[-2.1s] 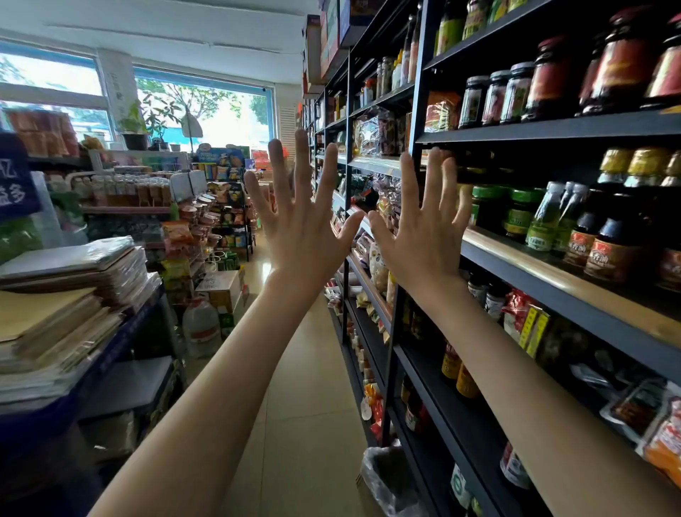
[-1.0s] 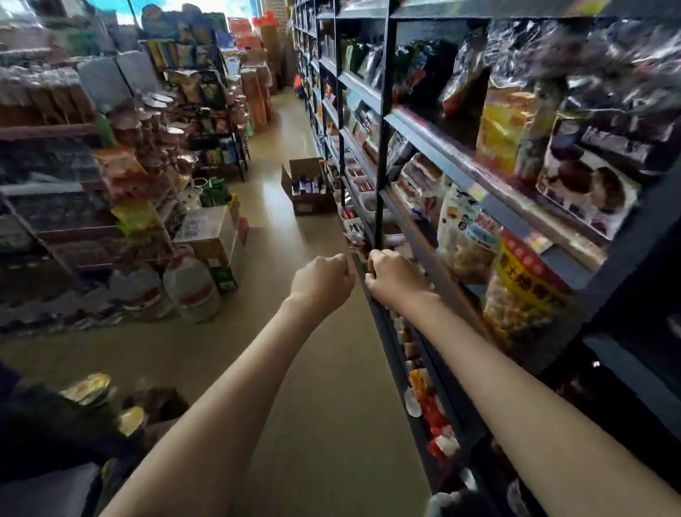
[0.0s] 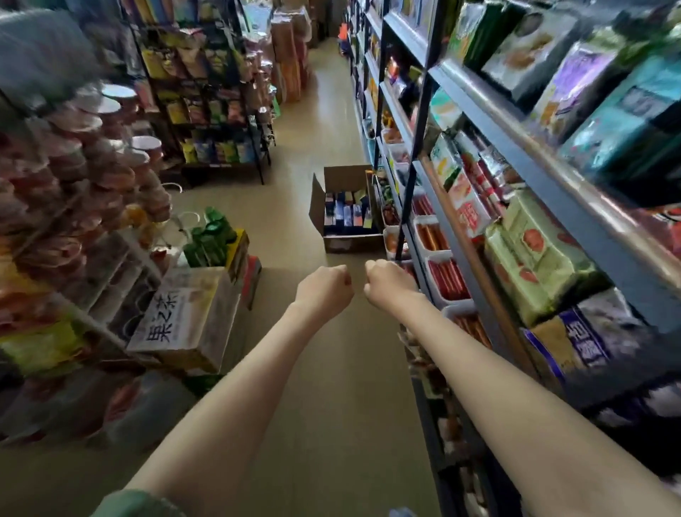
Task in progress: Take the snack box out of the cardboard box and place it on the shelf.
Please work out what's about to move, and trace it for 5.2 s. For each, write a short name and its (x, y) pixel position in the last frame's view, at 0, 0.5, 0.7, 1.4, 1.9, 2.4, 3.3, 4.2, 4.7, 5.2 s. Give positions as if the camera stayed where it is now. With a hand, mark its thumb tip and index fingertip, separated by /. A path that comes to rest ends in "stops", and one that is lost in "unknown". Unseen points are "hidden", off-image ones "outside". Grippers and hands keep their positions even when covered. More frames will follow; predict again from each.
left hand: (348, 281)/(347, 283) (327, 157)/(326, 162) (320, 140)/(320, 145) (320, 123)/(319, 127) (325, 159)/(323, 163) (334, 196)/(333, 199) (343, 213)/(336, 214) (340, 214)/(335, 212) (342, 213)/(340, 211) (338, 209)/(334, 205)
right hand: (371, 278)/(368, 275) (342, 157)/(342, 157) (332, 144)/(331, 144) (331, 130)/(330, 130) (337, 167)/(340, 166) (346, 202)/(351, 200) (343, 210)/(351, 207) (348, 208)/(355, 213) (352, 212)/(358, 215) (349, 201)/(354, 210)

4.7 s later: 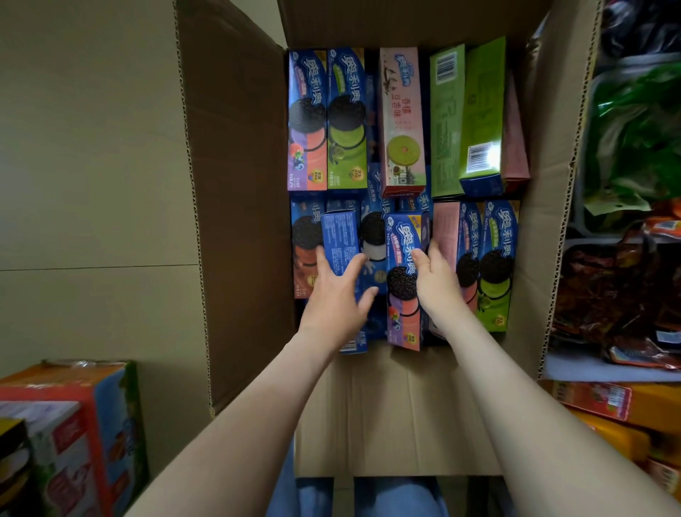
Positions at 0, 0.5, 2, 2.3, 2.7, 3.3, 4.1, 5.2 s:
blue, pink and purple Oreo box: (404, 280) (402, 280) (400, 310) hidden hidden hidden hidden hidden
blue and brown chocolate Oreo box: (345, 277) (357, 282) (326, 280) stops
left hand: (370, 285)/(364, 250) (355, 280)/(336, 229) (381, 273)/(381, 300) unknown
right hand: (415, 245)/(431, 234) (415, 237)/(425, 243) (373, 295)/(441, 225) unknown

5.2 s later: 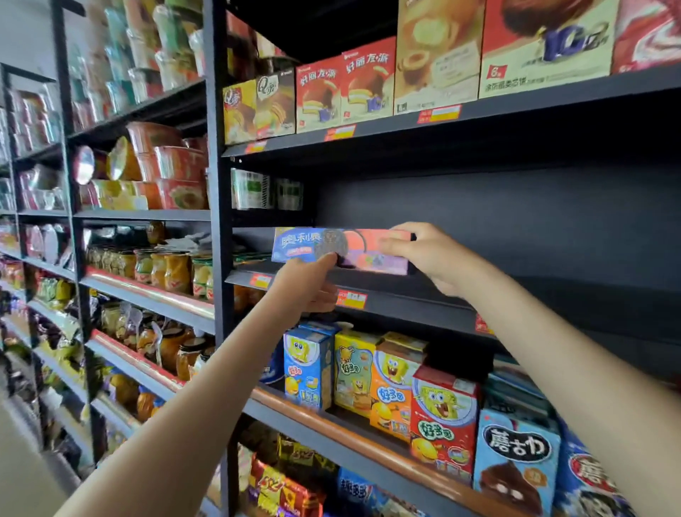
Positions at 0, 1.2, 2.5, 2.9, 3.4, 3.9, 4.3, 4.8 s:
blue, pink and purple Oreo box: (340, 249) (303, 259) (338, 247) (313, 241) (306, 247) stops
left hand: (338, 255)/(334, 276) (283, 257)/(296, 257) (324, 251)/(337, 253) (326, 242)/(327, 249) (306, 314)/(312, 316) outside outside outside
right hand: (372, 243)/(379, 241) (330, 259)/(350, 255) (377, 245)/(372, 247) (350, 244)/(348, 249) (309, 312)/(313, 310) outside outside outside

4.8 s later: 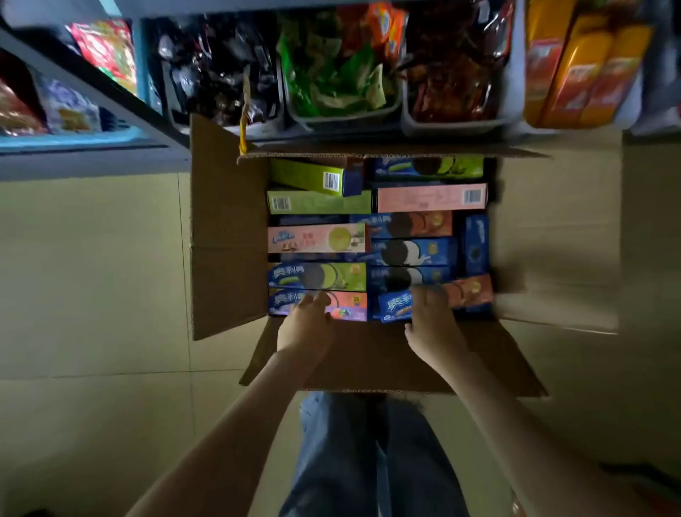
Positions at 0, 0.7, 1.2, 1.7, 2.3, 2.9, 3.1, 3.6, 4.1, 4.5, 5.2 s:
left hand: (322, 311)/(329, 300) (330, 322)/(331, 270) unknown
right hand: (411, 317)/(410, 283) (355, 326)/(368, 301) unknown

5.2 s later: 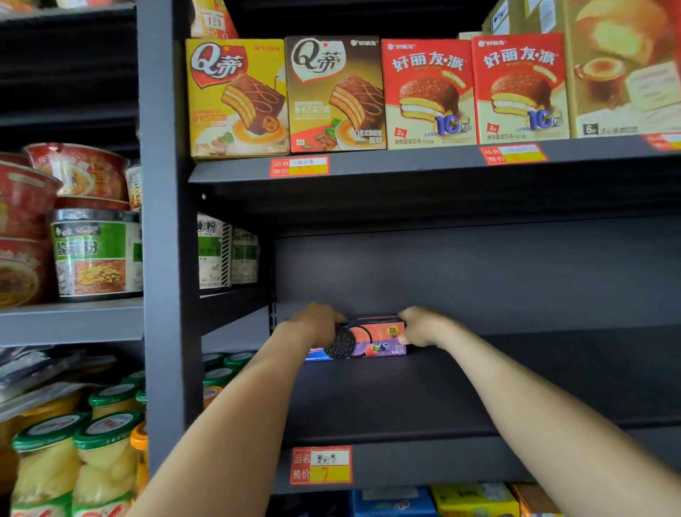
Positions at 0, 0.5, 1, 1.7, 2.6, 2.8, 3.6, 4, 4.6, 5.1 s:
left hand: (326, 327)/(345, 318) (323, 319)/(343, 315) (351, 322)/(361, 317) outside unknown
right hand: (400, 338)/(401, 325) (401, 339)/(397, 334) (405, 331)/(408, 328) outside unknown

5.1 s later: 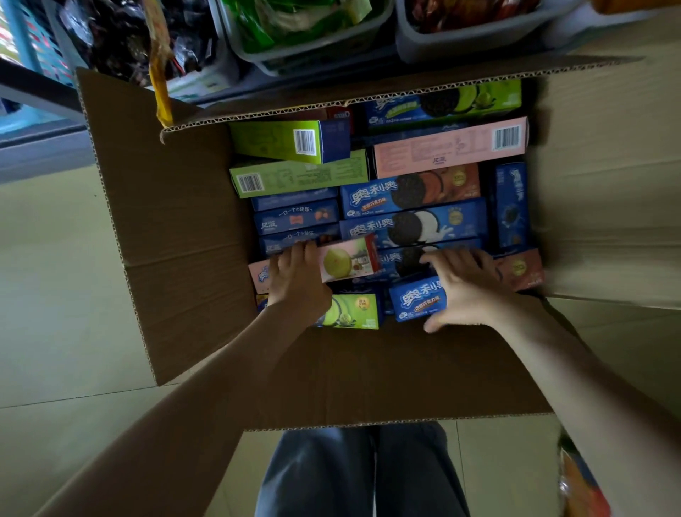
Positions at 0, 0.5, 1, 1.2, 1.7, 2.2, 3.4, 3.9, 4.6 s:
blue and brown chocolate Oreo box: (466, 285) (484, 288) hidden hidden hidden hidden hidden hidden hidden
left hand: (323, 282)/(312, 239) (440, 313)/(430, 229) unknown
right hand: (423, 320)/(420, 255) (438, 293)/(429, 235) unknown

